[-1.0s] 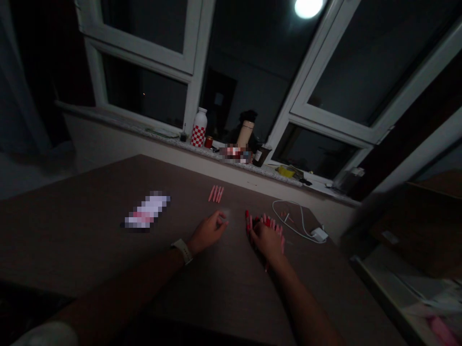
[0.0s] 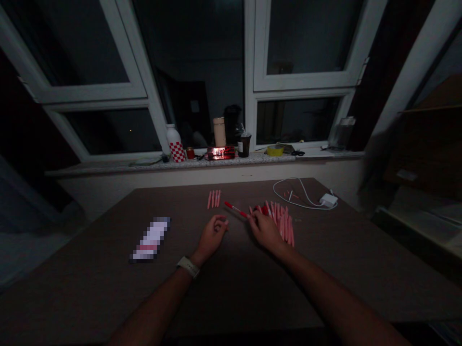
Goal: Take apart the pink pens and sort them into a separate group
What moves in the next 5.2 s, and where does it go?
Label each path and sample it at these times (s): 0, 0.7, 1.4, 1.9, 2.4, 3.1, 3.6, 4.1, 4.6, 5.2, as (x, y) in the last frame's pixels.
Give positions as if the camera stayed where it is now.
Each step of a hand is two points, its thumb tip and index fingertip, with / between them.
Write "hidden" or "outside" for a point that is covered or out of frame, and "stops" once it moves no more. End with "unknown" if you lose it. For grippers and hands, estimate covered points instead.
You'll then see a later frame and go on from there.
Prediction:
red pen with clear barrel: (237, 210) (228, 220) (226, 224) (227, 224) (231, 221) (246, 220) (245, 219) (245, 217) (245, 219) (248, 217)
pink pen: hidden (253, 217) (253, 217) (253, 217) (246, 216) stops
right hand: (250, 217)/(250, 220) (231, 236)/(233, 244) (232, 238)/(234, 247) (234, 241)/(236, 243) (234, 234)/(233, 236) (241, 221)/(243, 222) (242, 219)/(243, 220) (243, 217)/(244, 218) (241, 219)/(241, 219) (245, 215)/(245, 218)

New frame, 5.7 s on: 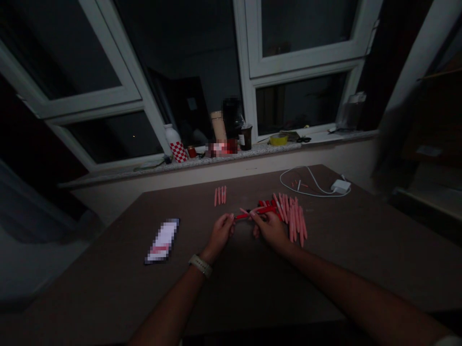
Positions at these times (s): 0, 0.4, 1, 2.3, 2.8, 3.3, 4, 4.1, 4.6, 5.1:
red pen with clear barrel: (254, 212) (256, 213) (255, 213) (264, 210) (259, 213) stops
red pen grip with refill: hidden hidden hidden (224, 217) (229, 218) (231, 221) (234, 223) (234, 223) (234, 222) (235, 226)
left hand: (235, 216)/(236, 223) (236, 217)/(237, 222) (235, 216)/(234, 225) (221, 214)/(221, 216) (224, 216)/(223, 217) (228, 222)/(228, 220) (229, 225)/(229, 222) (229, 226)/(230, 221) (236, 226)/(238, 223) (241, 230)/(242, 230)
right hand: (251, 212)/(251, 216) (252, 212)/(252, 213) (252, 212)/(251, 216) (257, 212)/(257, 213) (255, 216)/(253, 215) (254, 217)/(253, 216) (255, 219)/(258, 202) (256, 219)/(261, 198) (257, 217)/(259, 199) (257, 219)/(258, 201)

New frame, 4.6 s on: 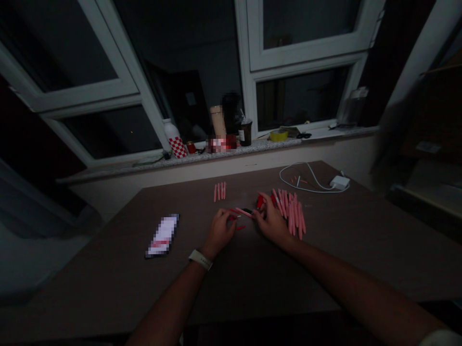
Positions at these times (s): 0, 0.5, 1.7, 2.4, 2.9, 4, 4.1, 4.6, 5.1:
red pen with clear barrel: (259, 205) (258, 205) (255, 205) (241, 212) (244, 212) (263, 209) stops
left hand: (235, 221)/(238, 218) (240, 225)/(241, 224) (236, 218)/(237, 218) (233, 219)/(235, 217) (231, 217)/(235, 215) (228, 210)/(231, 208) stops
right hand: (257, 212)/(258, 194) (256, 214)/(258, 196) (255, 210)/(253, 199) (245, 214)/(246, 213) (248, 213)/(249, 212) (262, 213)/(259, 213) stops

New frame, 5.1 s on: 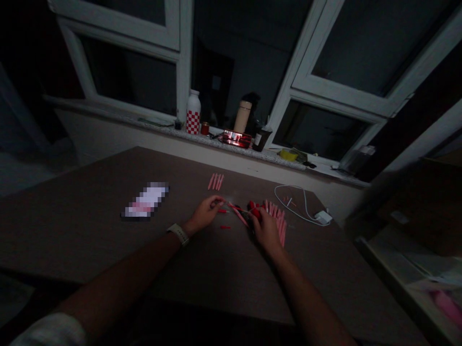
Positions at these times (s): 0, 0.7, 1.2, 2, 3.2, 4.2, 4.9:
red pen with clear barrel: (254, 212) (245, 219) (250, 216) stops
red pen grip with refill: (223, 211) (223, 211) (223, 211) (225, 200) (229, 205) (230, 216) (227, 203)
left hand: (224, 203)/(226, 202) (227, 204)/(225, 200) (223, 208)/(221, 203) (222, 199)/(221, 198) (225, 203)/(227, 202) (232, 221)/(235, 217) (227, 208)/(228, 205)
right hand: (252, 215)/(250, 214) (243, 222)/(239, 219) (248, 218)/(244, 216) (252, 218)/(248, 218) (251, 221)/(246, 218) (245, 220)/(243, 214) (246, 220)/(244, 213)

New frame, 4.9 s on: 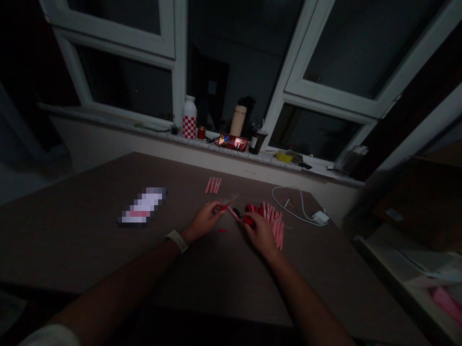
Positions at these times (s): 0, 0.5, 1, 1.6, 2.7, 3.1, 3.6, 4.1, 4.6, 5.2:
red pen with clear barrel: (248, 220) (254, 219) (254, 219) (254, 218) (238, 225) (238, 226) (240, 225) (245, 219) (243, 219) (250, 218)
small red pen cap: (222, 231) (224, 232) (230, 225) hidden hidden hidden hidden hidden hidden hidden
left hand: (225, 211)/(225, 208) (226, 213)/(227, 210) (226, 213)/(227, 210) (226, 214)/(227, 212) (227, 216)/(227, 213) (227, 216)/(227, 214) (227, 216)/(227, 213) (230, 217)/(228, 215) stops
right hand: (244, 222)/(241, 216) (226, 235)/(221, 228) (234, 230)/(228, 225) (252, 221)/(248, 214) (237, 226)/(235, 221) (238, 228)/(237, 224) (241, 230)/(239, 226) (240, 221)/(239, 219) (236, 221)/(235, 219) (243, 220)/(244, 217)

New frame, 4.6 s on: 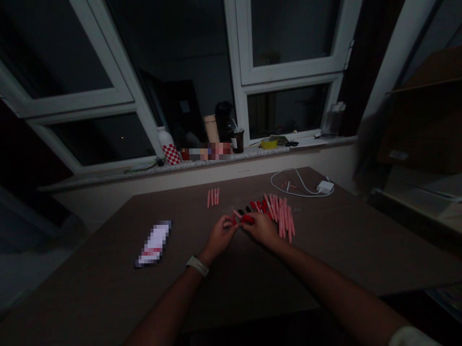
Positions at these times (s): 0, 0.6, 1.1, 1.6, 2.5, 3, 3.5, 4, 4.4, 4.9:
red pen with clear barrel: (247, 220) (254, 217) (266, 227) (265, 229) (272, 232) (267, 233) (252, 228) (247, 230) stops
right hand: (243, 224)/(242, 223) (249, 221)/(250, 218) (268, 239)/(268, 232) (271, 239)/(268, 234) (276, 241)/(274, 238) (274, 243)/(273, 240) (252, 232)/(252, 232) (249, 236)/(249, 234) stops

